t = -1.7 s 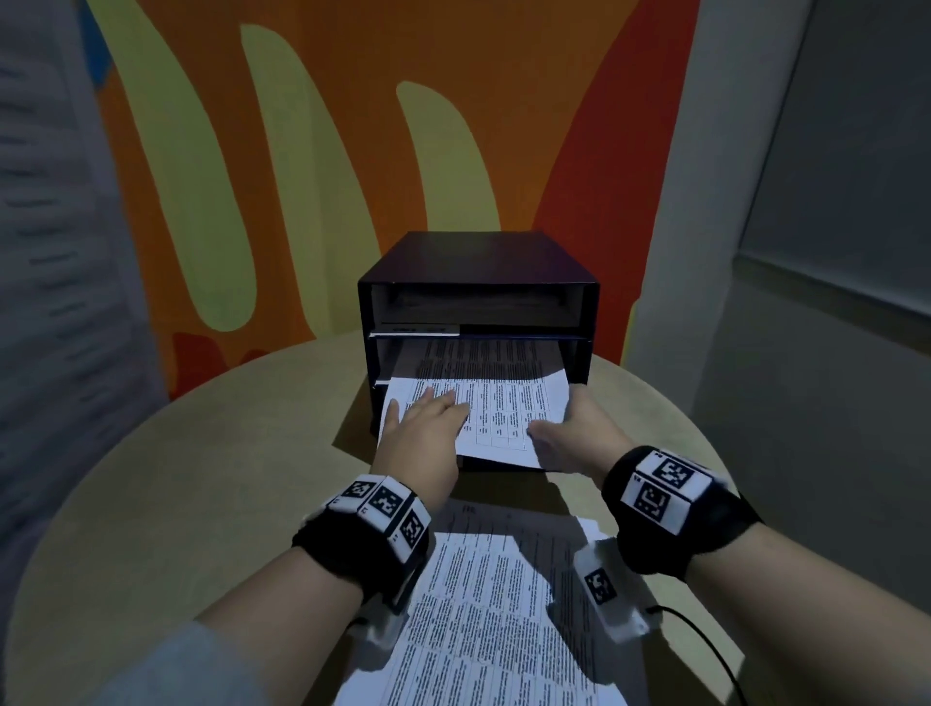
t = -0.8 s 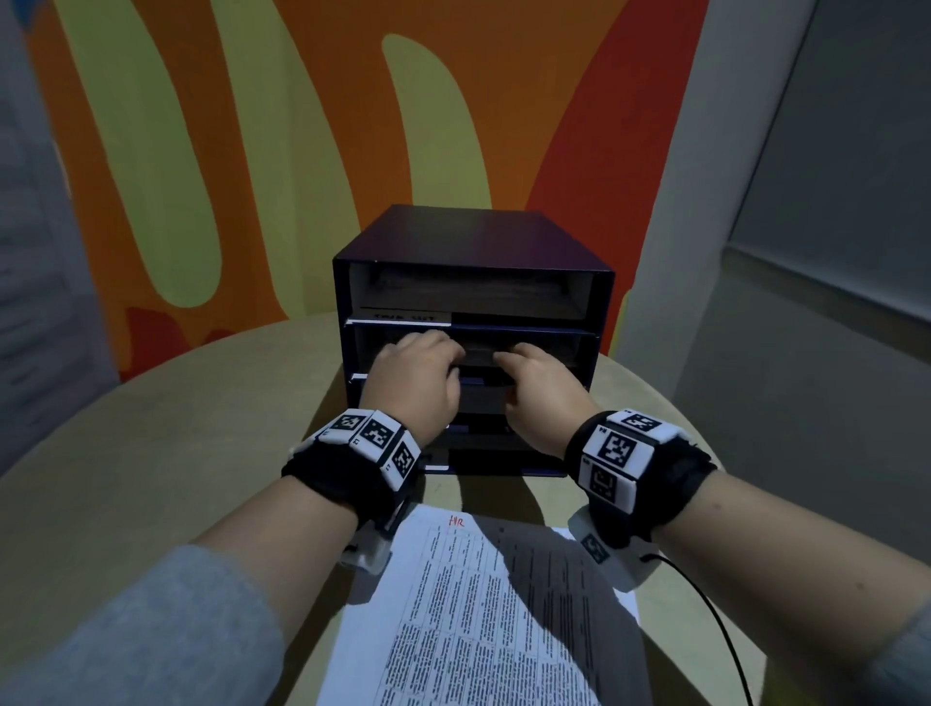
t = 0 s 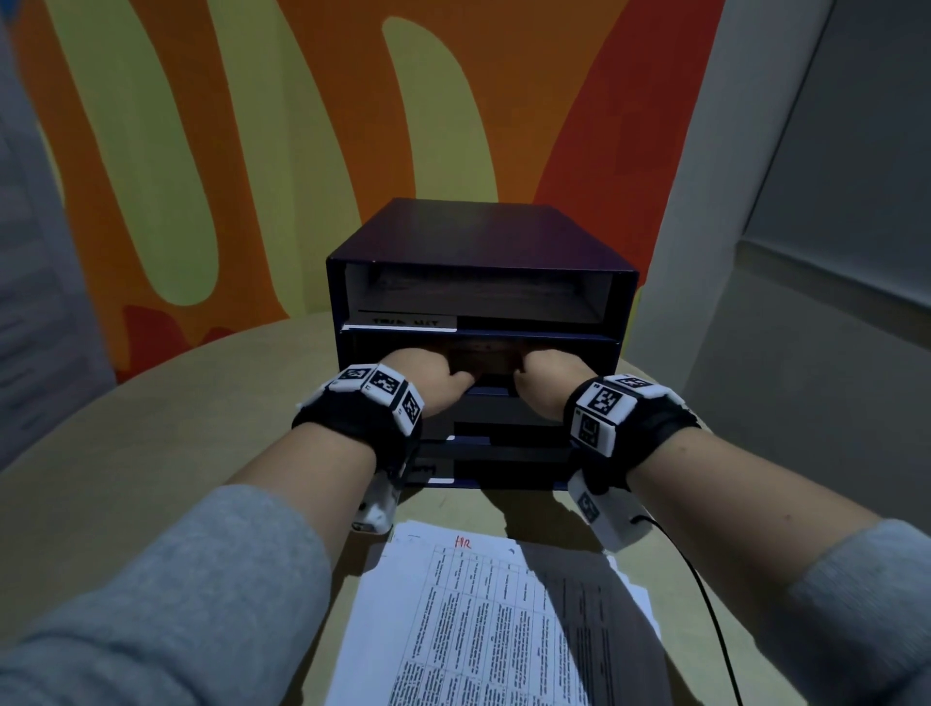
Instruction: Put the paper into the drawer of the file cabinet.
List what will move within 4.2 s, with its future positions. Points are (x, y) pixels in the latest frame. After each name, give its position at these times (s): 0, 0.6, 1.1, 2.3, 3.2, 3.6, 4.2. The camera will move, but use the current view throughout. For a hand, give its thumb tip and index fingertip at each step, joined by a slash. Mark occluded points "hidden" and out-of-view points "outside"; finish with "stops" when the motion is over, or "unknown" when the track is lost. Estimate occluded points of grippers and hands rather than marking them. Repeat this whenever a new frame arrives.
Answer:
printed paper marked HR in red: (502, 626) (502, 626) (502, 626) (502, 626) (471, 622) (490, 672) (493, 676)
left hand: (469, 368)/(429, 399) (461, 369)/(422, 389) (453, 368)/(430, 380) (443, 641)/(428, 530) (333, 496)/(332, 504) (360, 614)/(366, 606) (374, 625)/(384, 614)
right hand: (520, 368)/(526, 384) (531, 374)/(532, 384) (531, 373)/(530, 379) (573, 618)/(594, 553) (597, 481)/(584, 474) (582, 610)/(571, 585) (585, 603)/(578, 577)

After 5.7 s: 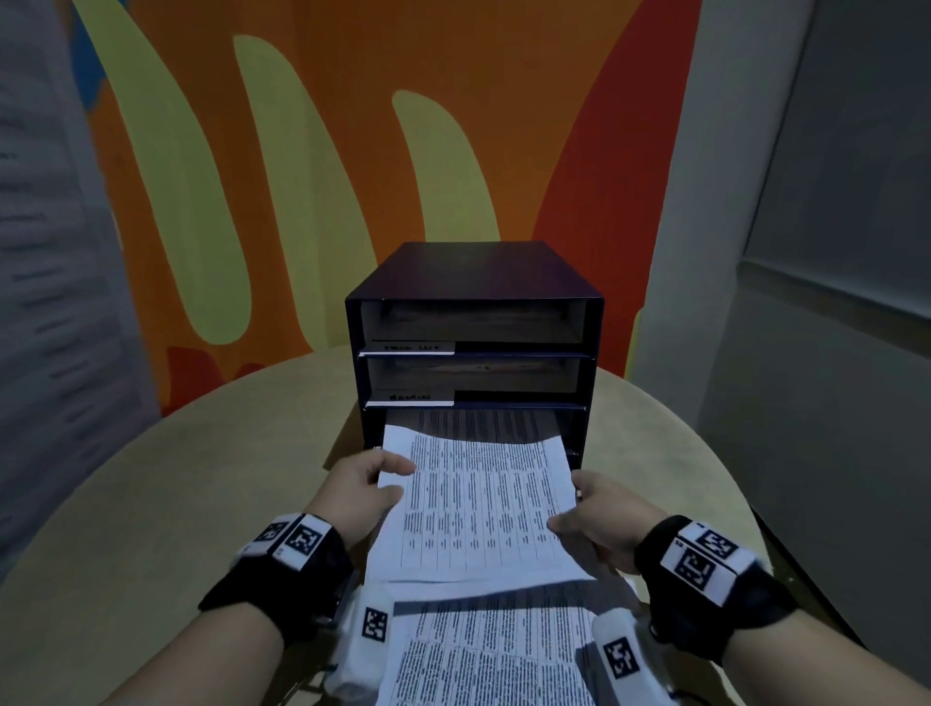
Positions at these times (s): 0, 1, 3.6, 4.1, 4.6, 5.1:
printed paper marked HR in red: (477, 499) (486, 460) hidden hidden hidden hidden
left hand: (396, 490)/(414, 472) (437, 483)/(443, 443) unknown
right hand: (547, 528)/(539, 501) (539, 481)/(535, 449) unknown

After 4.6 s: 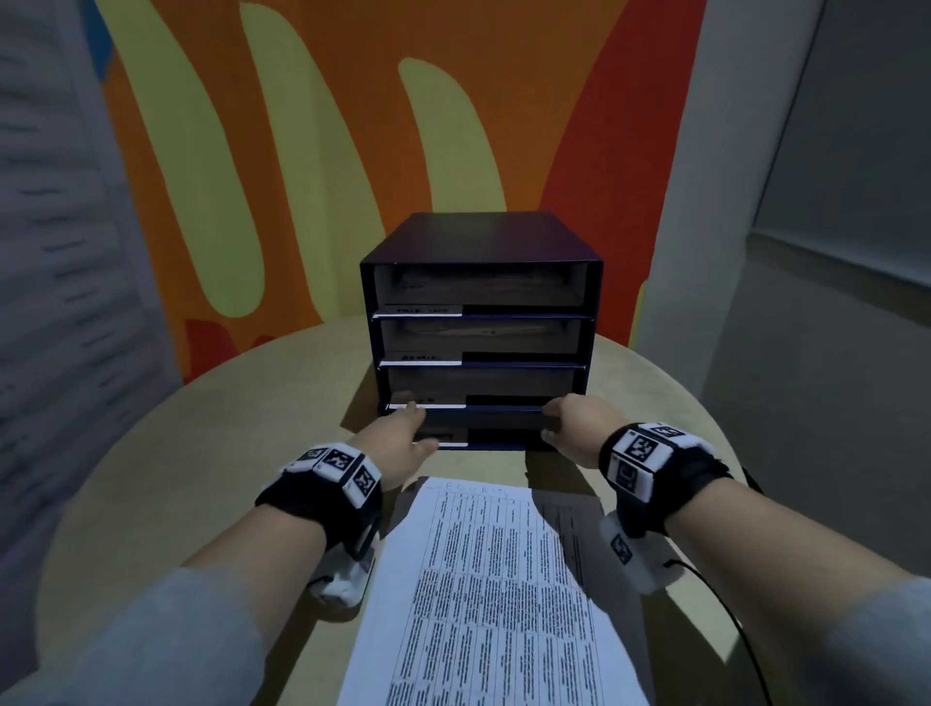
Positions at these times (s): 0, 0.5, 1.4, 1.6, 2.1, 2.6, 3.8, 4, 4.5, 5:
printed paper with faint heading: (498, 597) (498, 597) (480, 562) (487, 587) (486, 600) (492, 598) (489, 497) (492, 490) (503, 460) (494, 451)
left hand: (436, 436)/(422, 405) (444, 542)/(437, 477) (381, 435)/(394, 439) (391, 468)/(403, 469) (399, 508)/(411, 491) (406, 504)/(406, 472) (417, 457)/(417, 415) (431, 467)/(438, 433) (454, 479)/(468, 447) (437, 453)/(454, 457)
right hand: (545, 425)/(546, 414) (541, 540)/(555, 505) (568, 455)/(559, 457) (557, 500)/(536, 490) (565, 512)/(552, 506) (564, 517)/(548, 514) (535, 490)/(544, 472) (536, 480)/(544, 460) (536, 436)/(552, 449) (517, 452)/(528, 449)

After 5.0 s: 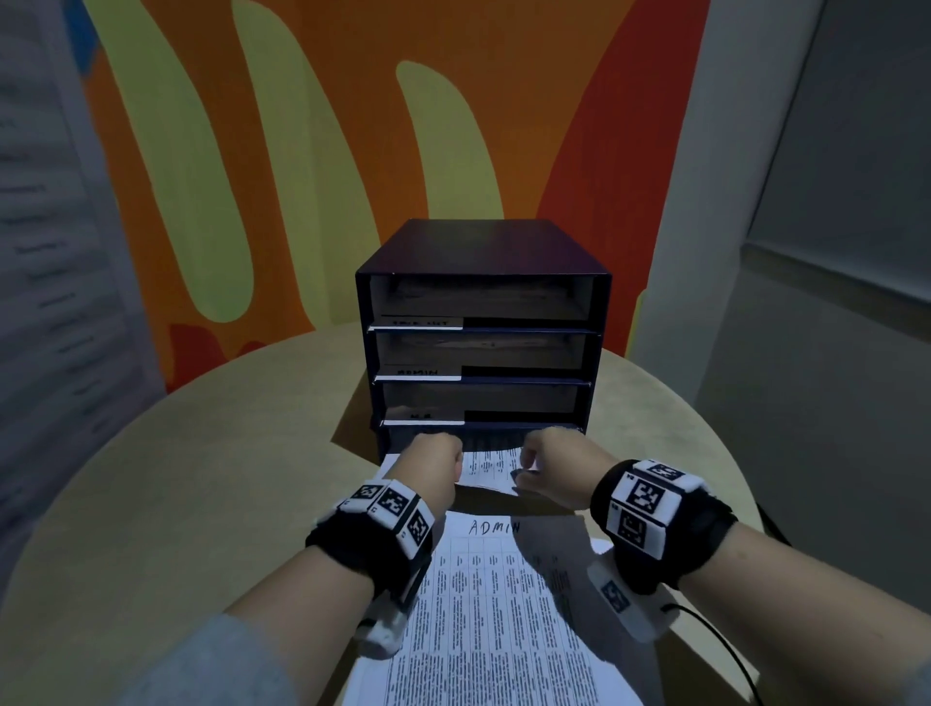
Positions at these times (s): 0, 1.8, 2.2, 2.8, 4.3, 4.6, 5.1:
printed paper marked ADMIN: (495, 619) (495, 619) (495, 619) (495, 619) (513, 702) (493, 683) (483, 698)

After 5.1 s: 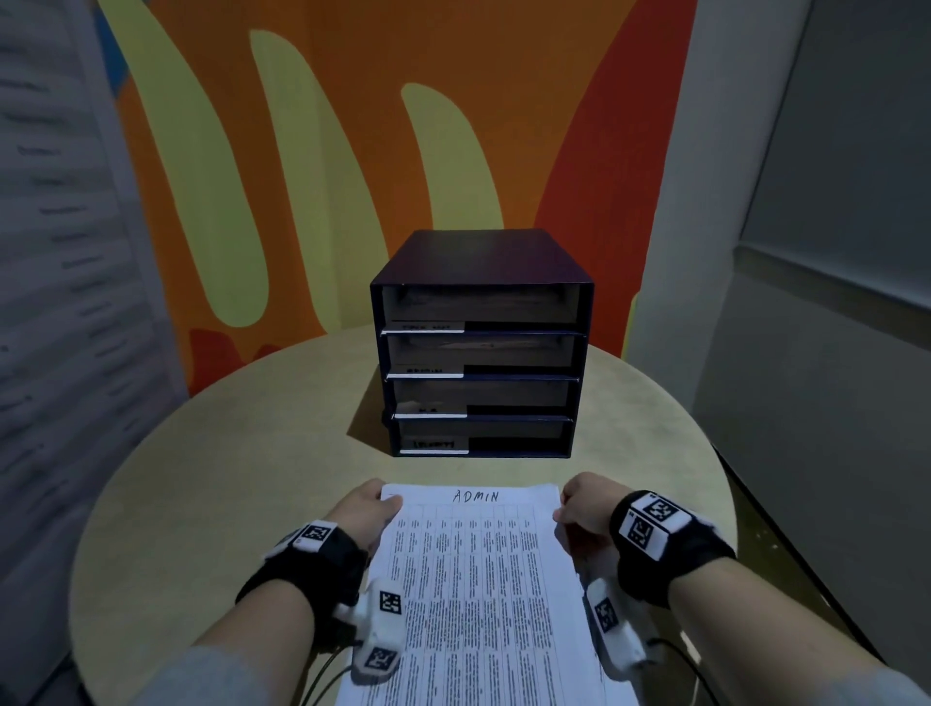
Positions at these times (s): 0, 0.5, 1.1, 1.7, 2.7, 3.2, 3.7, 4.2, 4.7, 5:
printed paper marked ADMIN: (477, 604) (481, 615) (482, 614) (479, 551) (478, 450) (492, 413) (487, 402) (487, 380) (484, 367) hidden
left hand: (397, 498)/(399, 508) (396, 505)/(406, 510) (398, 501)/(412, 504) (390, 468)/(412, 469) (406, 418)/(416, 400) (474, 400)/(424, 354) (473, 431)/(463, 382) (458, 395)/(468, 378) (452, 361)/(454, 361) (445, 360)/(449, 375)
right hand: (553, 506)/(565, 522) (548, 520)/(564, 537) (552, 529)/(552, 523) (538, 475)/(518, 457) (537, 408)/(548, 414) (545, 402)/(558, 395) (541, 395)/(551, 361) (512, 391)/(511, 382) (522, 366)/(514, 357) (516, 364)/(513, 370)

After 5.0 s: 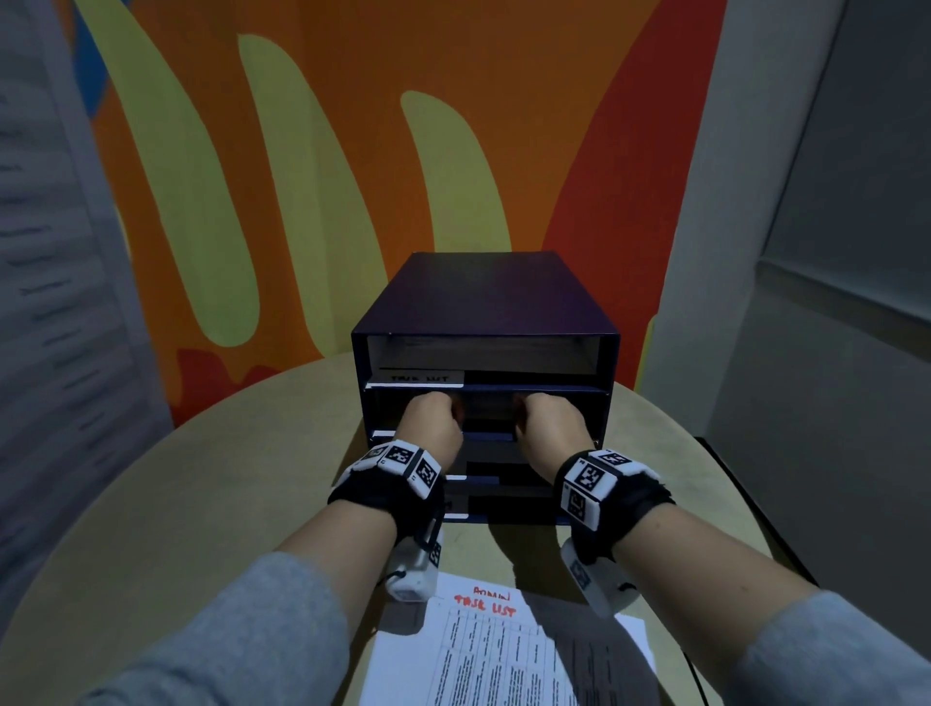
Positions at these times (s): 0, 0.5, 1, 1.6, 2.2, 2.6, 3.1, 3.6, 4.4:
left hand: (441, 415)/(447, 431) (448, 416)/(442, 434) (461, 418)/(447, 442) (465, 416)/(453, 441) (465, 416)/(452, 441) (461, 453)/(446, 430) (471, 682)/(464, 605) (469, 683)/(464, 580) (448, 592)/(445, 583)
right hand: (525, 419)/(521, 424) (522, 418)/(516, 423) (524, 418)/(518, 423) (506, 426)/(510, 442) (510, 419)/(519, 430) (561, 469)/(546, 428) (544, 670)/(550, 595) (549, 606)/(549, 571) (568, 652)/(577, 634)

